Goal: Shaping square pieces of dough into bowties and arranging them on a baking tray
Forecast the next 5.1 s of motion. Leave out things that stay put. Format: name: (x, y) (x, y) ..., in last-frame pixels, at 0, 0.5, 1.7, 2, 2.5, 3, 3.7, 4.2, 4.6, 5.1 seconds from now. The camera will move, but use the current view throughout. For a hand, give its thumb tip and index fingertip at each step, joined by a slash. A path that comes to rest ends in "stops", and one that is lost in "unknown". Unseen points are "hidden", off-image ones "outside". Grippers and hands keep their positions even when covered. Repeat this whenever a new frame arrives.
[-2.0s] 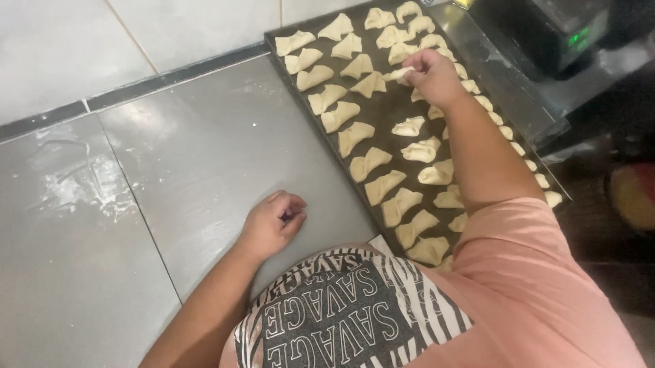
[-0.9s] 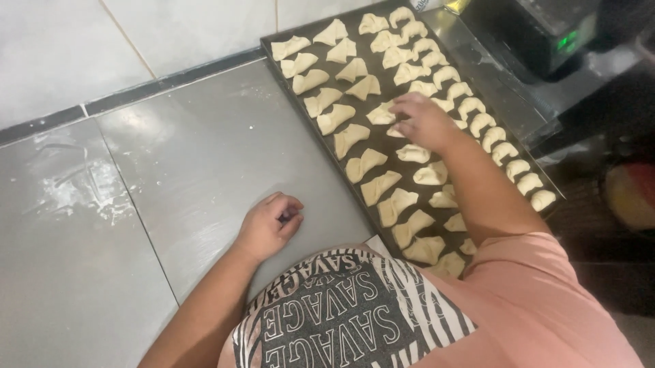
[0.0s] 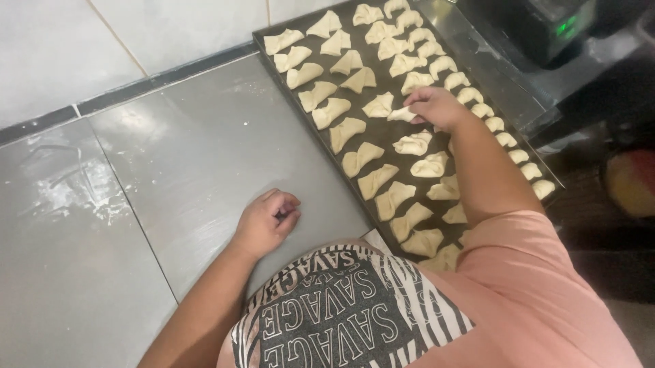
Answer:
dark baking tray: (405, 138) (405, 138) (405, 138) (405, 138) (421, 125) (448, 145) (368, 99) (321, 144) (306, 149) (310, 145)
small folded dough bowtie: (403, 114) (403, 113) (394, 129) (337, 146) stops
left hand: (295, 212)/(295, 204) (297, 212)/(295, 204) (297, 212)/(296, 204) (298, 212)/(296, 205) (305, 212)/(299, 208) (352, 185)/(350, 155) (341, 190)/(338, 184) (380, 235)/(383, 229) (341, 252)/(341, 244) (338, 251)/(343, 247)
right hand: (411, 107)/(406, 100) (406, 118)/(398, 111) (410, 131)/(400, 126) (447, 111)/(436, 105) (577, 188)/(581, 184) (472, 285)/(476, 269) (495, 185)/(491, 172) (487, 114)/(476, 118) (501, 112)/(495, 120) (485, 107)/(488, 116)

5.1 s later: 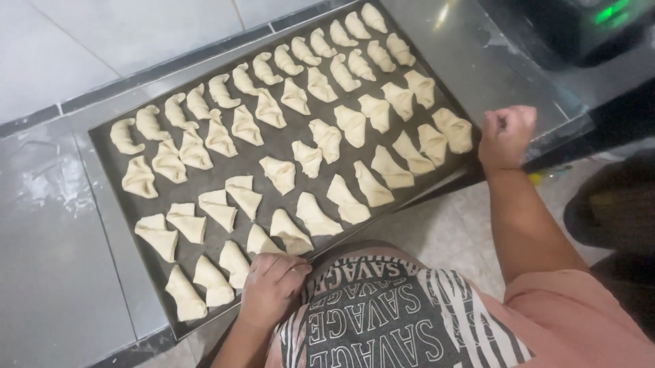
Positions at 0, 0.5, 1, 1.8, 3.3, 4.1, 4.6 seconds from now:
dark baking tray: (285, 158) (306, 144) (310, 143) (302, 150) (302, 142) stops
small folded dough bowtie: (307, 157) (307, 157) (307, 157) (318, 166) (342, 167) stops
folded dough bowtie: (398, 100) (398, 100) (398, 100) (398, 100) (415, 106) (406, 106) (406, 106)
left hand: (302, 270)/(307, 267) (250, 222)/(253, 217) (280, 164)/(288, 155) (304, 166)/(303, 151) (412, 112)/(414, 97) (406, 106)/(405, 93) (408, 106)/(407, 94)
right hand: (491, 113)/(494, 123) (506, 115)/(503, 126) (506, 117)/(504, 128) (489, 120)/(489, 130) (483, 127)/(481, 134) stops

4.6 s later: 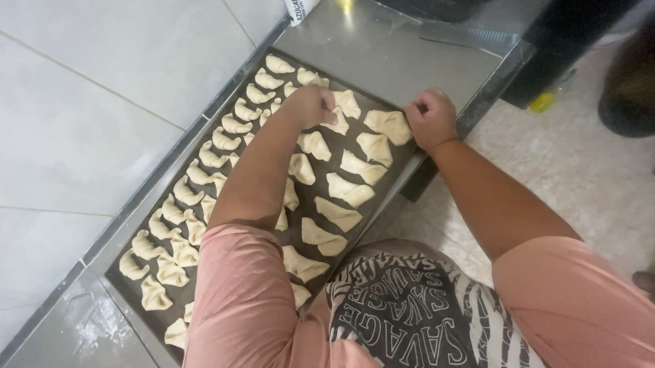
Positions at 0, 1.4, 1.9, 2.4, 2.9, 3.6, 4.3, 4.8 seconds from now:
folded dough bowtie: (290, 194) (290, 194) (290, 194) (290, 194) (290, 194) (290, 194) (289, 194) (298, 184)
folded dough bowtie: (301, 168) (301, 168) (301, 168) (301, 168) (303, 173) (311, 159) stops
left hand: (338, 119)/(332, 109) (326, 145)/(327, 129) (321, 139)/(324, 126) (314, 143)/(309, 132) (300, 177)/(301, 166) (315, 156)/(314, 146) (283, 199)/(279, 180) (297, 185)/(290, 175)

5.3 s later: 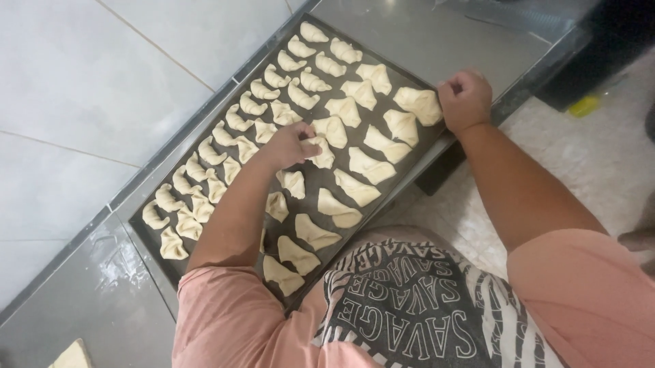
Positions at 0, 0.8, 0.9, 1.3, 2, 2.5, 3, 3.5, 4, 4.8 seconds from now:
folded dough bowtie: (276, 205) (276, 205) (276, 205) (276, 205) (276, 205) (276, 205) (276, 213) (289, 195) (288, 194) (285, 191)
small folded dough bowtie: (293, 183) (294, 186) (295, 187) (306, 171) (301, 173) stops
left hand: (319, 152)/(313, 141) (290, 191)/(289, 179) (291, 189)/(285, 179) (307, 170)/(300, 162) (297, 173)/(287, 170) (277, 177)/(270, 172) (275, 216)/(270, 205) (287, 194)/(285, 183) (285, 193)/(280, 177) (269, 192)/(261, 185)

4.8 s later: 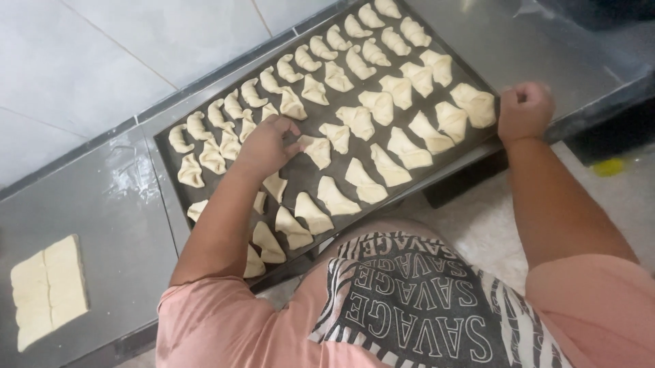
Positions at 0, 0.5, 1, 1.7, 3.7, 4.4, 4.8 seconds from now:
dark baking tray: (322, 133) (333, 127) (340, 120) (316, 134) (305, 141) stops
flat rectangular dough piece: (69, 308) (69, 308) (69, 308) (69, 308) (91, 309) (258, 288) (263, 288)
left hand: (301, 146)/(296, 137) (242, 237)/(218, 233) (228, 254)/(215, 252) (206, 275)/(203, 272) (53, 332)/(61, 338) (222, 305)/(216, 293) (232, 305)/(226, 296)

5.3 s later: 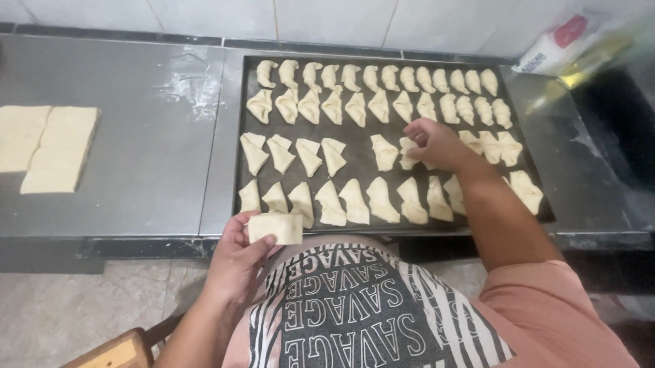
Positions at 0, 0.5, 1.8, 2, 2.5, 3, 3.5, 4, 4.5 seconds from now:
small folded dough bowtie: (408, 153) (353, 187) (216, 216) (216, 218) (207, 229) (208, 237) (209, 240) (208, 230) (201, 225)
flat rectangular dough piece: (275, 229) (294, 221) (136, 195) stops
left hand: (272, 241)/(260, 218) (290, 225)/(288, 238) (200, 220)/(193, 213) (196, 220)/(196, 216) (208, 225)/(199, 218) (188, 241)/(189, 232) (181, 248)/(187, 240) (217, 236)/(207, 231) (200, 237)/(187, 231)
right hand: (407, 155)/(405, 135) (355, 190)/(348, 169) (208, 205)/(199, 182) (215, 226)/(198, 190) (204, 241)/(186, 199) (211, 238)/(216, 226) (219, 234)/(210, 227) (213, 230)/(199, 201) (220, 212)/(215, 208)

